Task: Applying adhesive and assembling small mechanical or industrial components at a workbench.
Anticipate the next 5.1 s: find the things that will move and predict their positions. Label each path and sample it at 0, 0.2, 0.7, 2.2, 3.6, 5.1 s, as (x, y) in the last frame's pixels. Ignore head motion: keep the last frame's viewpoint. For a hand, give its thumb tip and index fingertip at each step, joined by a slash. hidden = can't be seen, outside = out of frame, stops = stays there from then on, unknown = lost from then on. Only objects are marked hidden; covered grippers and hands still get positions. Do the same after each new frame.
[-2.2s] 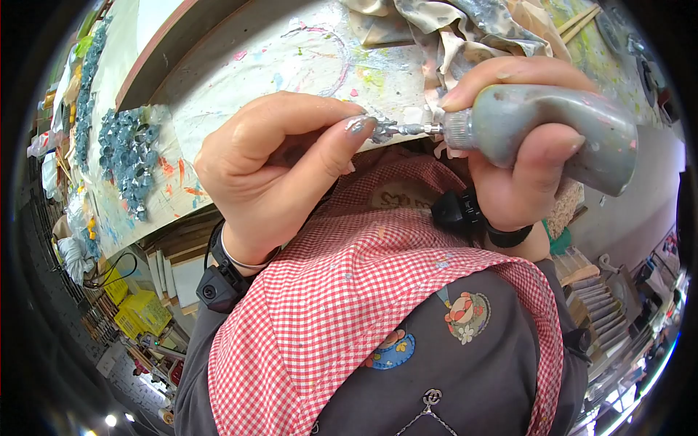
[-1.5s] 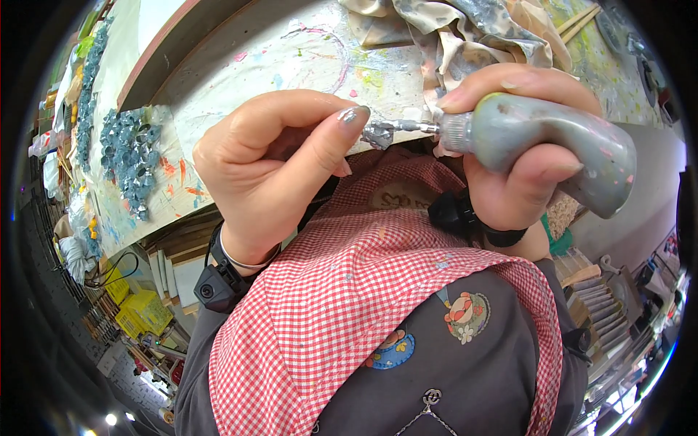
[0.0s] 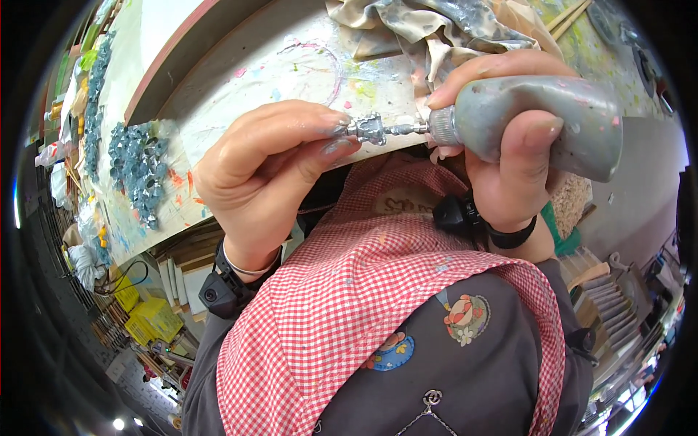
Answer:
grey squeeze bottle with metal nozzle: (529, 116) (538, 148) (565, 128) (550, 125) (532, 135) (564, 146)
small blue-grey and silver part: (368, 129) (371, 132) (343, 114) outside outside hidden
left hand: (317, 143)/(325, 124) (323, 145)/(328, 127) (331, 132)/(326, 105) outside outside (282, 121)/(263, 97)
right hand: (582, 143)/(501, 54) (584, 195)/(494, 71) (608, 150)/(537, 84) (591, 130)/(522, 84) (559, 146)/(483, 92) (542, 174)/(562, 58)

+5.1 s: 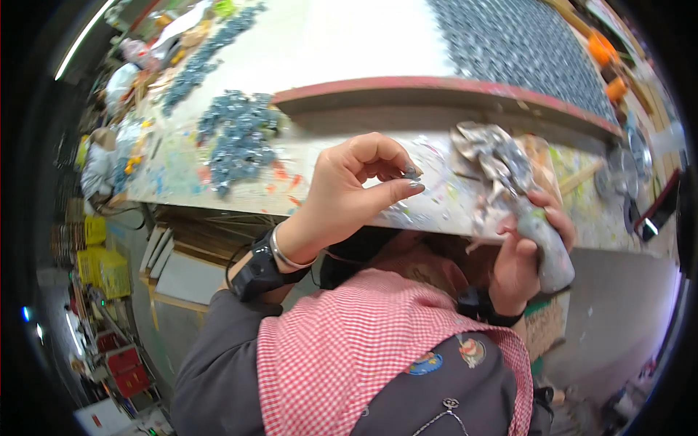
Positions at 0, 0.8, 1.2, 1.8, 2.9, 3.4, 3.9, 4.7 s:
grey squeeze bottle with metal nozzle: (543, 244) (528, 232) (529, 227) (529, 233) (533, 237) (525, 230) (527, 233) (530, 233)
small blue-grey and silver part: (411, 175) (444, 215) stops
left hand: (409, 186)/(408, 167) (421, 218)/(435, 201) (420, 217)/(437, 204) (422, 211)/(435, 203) (422, 218)/(440, 212) stops
right hand: (530, 253)/(554, 204) (548, 252)/(526, 198) (549, 245)/(525, 193) (552, 253)/(528, 197) (558, 273)/(537, 206) (546, 254)/(523, 196) (552, 267)/(528, 202) (554, 256)/(530, 197)

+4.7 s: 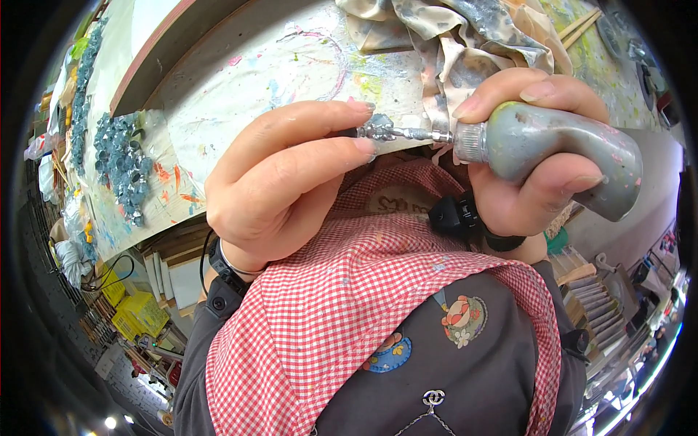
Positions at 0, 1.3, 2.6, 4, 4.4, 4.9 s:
grey squeeze bottle with metal nozzle: (551, 146) (538, 140) (547, 145) (559, 139) (553, 127) (573, 149)
small blue-grey and silver part: (376, 129) (378, 133) (380, 143) (372, 130) (373, 132) (372, 114)
left hand: (340, 151)/(360, 141) (335, 140)/(352, 117) (337, 149)/(348, 126) (334, 150)/(338, 152) (333, 153)/(339, 152) (338, 141)/(337, 109)
right hand: (607, 202)/(533, 66) (585, 190)/(501, 57) (615, 180)/(533, 61) (620, 178)/(537, 75) (617, 159)/(522, 58) (629, 191)/(568, 77)

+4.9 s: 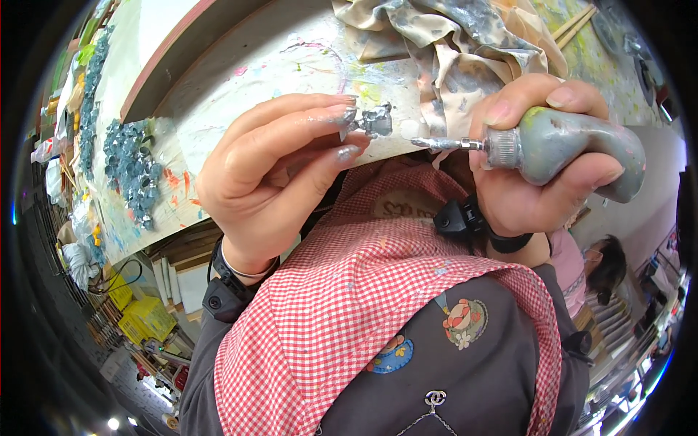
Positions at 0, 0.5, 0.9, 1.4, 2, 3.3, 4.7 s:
grey squeeze bottle with metal nozzle: (567, 147) (546, 139) (530, 141) (550, 152) (537, 152) (536, 148) (535, 154)
small blue-grey and silver part: (372, 121) (380, 143) stops
left hand: (340, 147)/(338, 116) (341, 134)/(349, 117) (342, 135)/(348, 118) (334, 148)/(340, 127) (335, 152)/(346, 131) (339, 155)/(354, 135) (346, 129)/(346, 120)
right hand: (626, 185)/(559, 76) (611, 186)/(526, 67) (598, 213)/(500, 59) (605, 197)/(526, 79) (587, 224)/(512, 83) (582, 199)/(504, 70) (579, 206)/(505, 73)

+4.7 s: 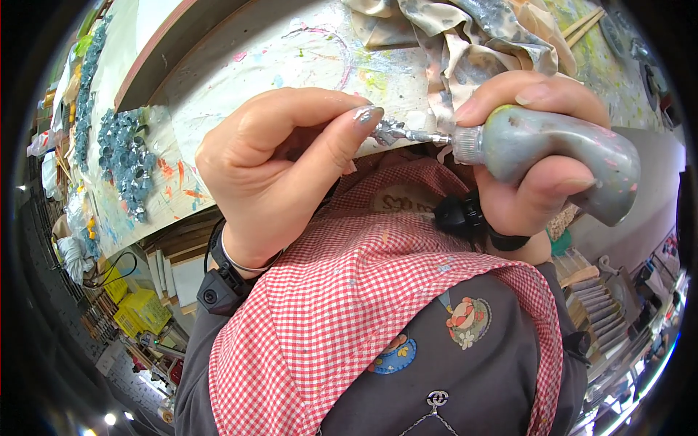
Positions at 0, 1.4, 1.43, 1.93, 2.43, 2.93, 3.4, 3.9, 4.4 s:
grey squeeze bottle with metal nozzle: (550, 150) (567, 155) (564, 155) (565, 158) (571, 150) (551, 125) (573, 145) (578, 138) (612, 166)
small blue-grey and silver part: (386, 132) (382, 132) (382, 132) (380, 132) (378, 113) (380, 117) (378, 114) (372, 109) (307, 109)
left hand: (350, 117)/(350, 108) (346, 119)/(343, 103) (345, 119)/(342, 102) (341, 116)/(341, 106) (338, 134)/(331, 103) (344, 140)/(337, 108) (335, 129)/(332, 105) (337, 123)/(336, 104) (293, 118)/(282, 106)
right hand: (593, 207)/(520, 67) (612, 219)/(551, 79) (609, 224)/(552, 78) (612, 228)/(558, 84) (622, 203)/(561, 78) (601, 154)/(525, 45) (627, 198)/(556, 80) (633, 176)/(565, 65) (633, 183)/(575, 108)

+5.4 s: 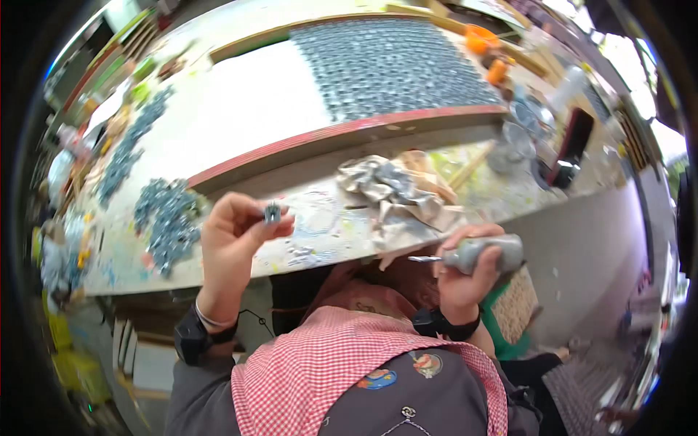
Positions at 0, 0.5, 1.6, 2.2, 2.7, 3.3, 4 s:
grey squeeze bottle with metal nozzle: (483, 255) (487, 232) (475, 236) stops
small blue-grey and silver part: (273, 214) (283, 97) (286, 99) (281, 102) (281, 102) (284, 105) (313, 107)
left hand: (272, 219)/(262, 210) (275, 105)/(273, 101) (278, 91)/(268, 98) (286, 92)/(270, 98) (281, 93)/(264, 98) (279, 98)/(266, 100) (301, 99)/(294, 96)
right hand: (501, 250)/(476, 232) (505, 227)/(477, 212) (486, 235)/(468, 214) (484, 241)/(464, 217) stops

